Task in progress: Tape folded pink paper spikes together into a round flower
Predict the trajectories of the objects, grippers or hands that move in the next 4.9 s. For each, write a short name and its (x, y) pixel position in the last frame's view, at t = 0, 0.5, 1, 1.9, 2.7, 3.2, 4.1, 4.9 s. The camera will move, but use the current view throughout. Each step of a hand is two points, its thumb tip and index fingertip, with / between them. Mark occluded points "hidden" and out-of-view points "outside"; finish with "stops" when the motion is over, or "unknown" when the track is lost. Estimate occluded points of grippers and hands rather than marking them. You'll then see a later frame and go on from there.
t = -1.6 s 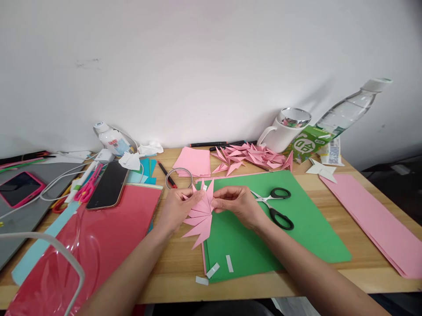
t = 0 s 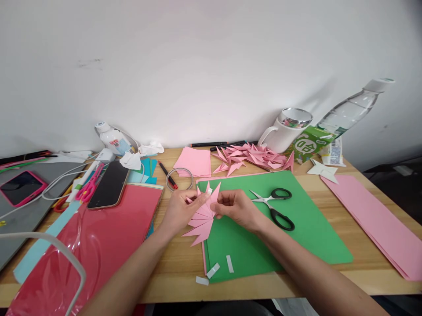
fan-shaped pink paper flower: (204, 215) (202, 213) (213, 212) (202, 197) (205, 216) (205, 219) (200, 216) (200, 226)
small white tape backing strip: hidden hidden hidden (214, 203) (213, 200) (212, 198) (217, 209) (216, 220)
left hand: (210, 196)/(192, 210) (212, 197)/(198, 211) (208, 222)/(218, 221) (211, 202)/(205, 190) (213, 202)/(200, 210) (208, 195)/(194, 211) (210, 208)/(193, 211) (213, 217)/(197, 219)
right hand: (206, 208)/(219, 213) (205, 215)/(217, 211) (227, 213)/(218, 209) (212, 202)/(217, 195) (221, 202)/(216, 204) (222, 196)/(217, 199) (218, 206)/(224, 208) (221, 220)/(225, 221)

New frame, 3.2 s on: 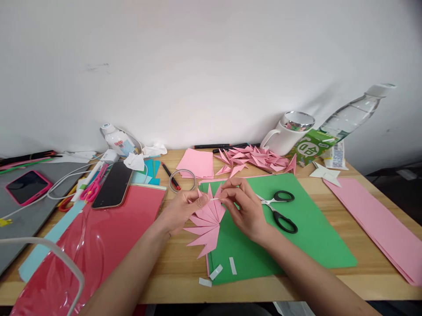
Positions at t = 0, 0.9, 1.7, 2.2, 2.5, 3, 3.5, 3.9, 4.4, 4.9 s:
fan-shaped pink paper flower: (209, 219) (204, 217) (204, 226) (205, 226) (203, 217) (204, 209) (206, 206) (205, 206) (205, 203) (214, 210)
small white tape backing strip: (216, 199) (221, 210) (219, 221) (219, 221) (219, 206) (217, 196) (217, 192) (217, 192) hidden hidden
left hand: (212, 196)/(197, 212) (214, 209)/(196, 212) (217, 218)/(201, 220) (216, 218)/(195, 217) (214, 209)/(195, 213) (209, 201)/(204, 203) (212, 200)/(203, 207) (210, 200)/(204, 207) (210, 201)/(207, 209) (208, 210)/(220, 210)
right hand: (225, 198)/(221, 200) (222, 207)/(227, 209) (224, 221)/(228, 222) (221, 220)/(228, 220) (214, 214)/(221, 209) (214, 204)/(217, 195) (216, 199)/(219, 200) (217, 200)/(215, 198) (219, 199)/(218, 202) (230, 208)/(220, 207)

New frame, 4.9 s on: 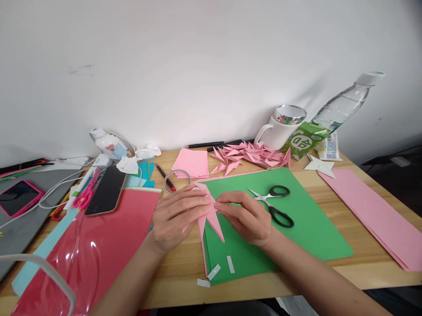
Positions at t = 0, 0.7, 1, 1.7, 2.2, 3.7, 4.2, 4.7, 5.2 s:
fan-shaped pink paper flower: (207, 211) (207, 211) (205, 205) (203, 202) (198, 200) (199, 220) (198, 222) stops
left hand: (202, 212)/(213, 211) (202, 213)/(212, 212) (204, 216)/(213, 213) (204, 218)/(214, 215) (201, 201)/(206, 200) (209, 202)/(187, 212) (207, 205)/(190, 211) (207, 204)/(190, 212) (208, 208)/(192, 214)
right hand: (224, 208)/(213, 208) (217, 204)/(219, 208) (216, 199)/(220, 208) (214, 199)/(222, 205) (218, 203)/(212, 196) (211, 204)/(209, 210) (209, 208)/(208, 211) (210, 207)/(209, 211) (211, 202)/(214, 209)

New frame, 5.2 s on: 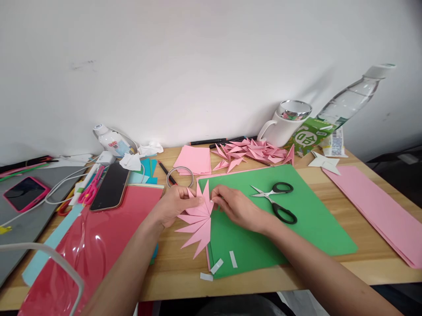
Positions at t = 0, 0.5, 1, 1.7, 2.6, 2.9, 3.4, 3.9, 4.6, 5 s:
fan-shaped pink paper flower: (200, 219) (198, 203) (193, 198) (199, 208) (198, 205) (198, 203) (200, 205) (200, 206) (196, 218) (197, 217)
small white tape backing strip: hidden (215, 189) (223, 228) stops
folded pink paper spike: hidden hidden hidden hidden (224, 174) (215, 182) (213, 185) (210, 187) (214, 198) (215, 202)
left hand: (210, 203)/(195, 209) (201, 188)/(190, 198) (193, 179)/(189, 185) (202, 190)/(193, 198) (204, 193)/(197, 196) (204, 191)/(197, 194) (205, 194)/(199, 195) (206, 195)/(200, 196) (206, 205)/(202, 204) (207, 208)/(202, 206)
right hand: (214, 198)/(217, 205) (219, 184)/(223, 195) (231, 176)/(229, 174) (239, 168)/(234, 165) (221, 176)/(224, 181) (218, 187)/(219, 186) (212, 192)/(215, 192) (214, 190)/(210, 189) (214, 197)/(206, 192) (219, 194)/(213, 199)

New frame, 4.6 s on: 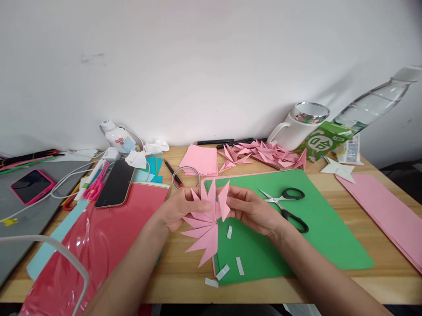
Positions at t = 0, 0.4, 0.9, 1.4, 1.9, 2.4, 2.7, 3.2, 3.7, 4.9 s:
fan-shaped pink paper flower: (204, 221) (205, 220) (207, 222) (207, 215) (206, 215) (204, 210) (205, 210) (207, 211) stops
folded pink paper spike: (224, 201) (225, 206) (226, 199) (229, 191) (228, 191) (220, 190) stops
left hand: (216, 209)/(210, 207) (216, 212)/(210, 209) (214, 220)/(217, 215) (213, 211)/(216, 204) (212, 207)/(204, 207) (212, 200)/(204, 204) (212, 199)/(204, 203) (214, 199)/(206, 202) (214, 200)/(205, 202) (218, 201)/(211, 204)
right hand: (224, 200)/(215, 195) (230, 198)/(222, 202) (227, 186)/(222, 191) (230, 194)/(223, 189) (229, 195)/(225, 192) (224, 195)/(222, 193) (223, 194)/(222, 194) (220, 200)/(222, 198) stops

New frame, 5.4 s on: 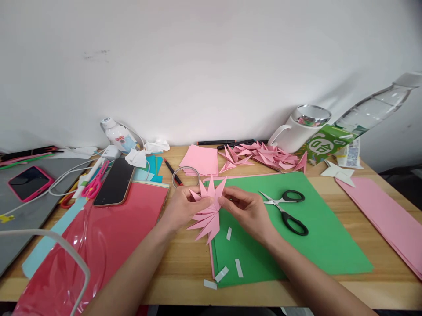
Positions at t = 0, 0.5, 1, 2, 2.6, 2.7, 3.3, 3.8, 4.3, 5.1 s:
fan-shaped pink paper flower: (209, 210) (209, 211) (207, 220) (221, 226) (222, 227) (223, 227) (222, 189) (222, 193) (220, 197) (222, 189)
left hand: (216, 201)/(206, 209) (217, 202)/(206, 210) (215, 203)/(202, 212) (210, 201)/(210, 196) (212, 206)/(206, 205) (213, 206)/(206, 206) (228, 203)/(222, 199) (218, 193)/(216, 193) (219, 196)/(214, 198) (193, 176)/(192, 173)
right hand: (219, 200)/(214, 199) (219, 201)/(216, 202) (217, 207)/(227, 190) (214, 212)/(216, 215) (216, 211)/(219, 218) (217, 211)/(220, 219) (235, 204)/(222, 204) (224, 194)/(229, 175) (218, 201)/(225, 180) (227, 192)/(229, 172)

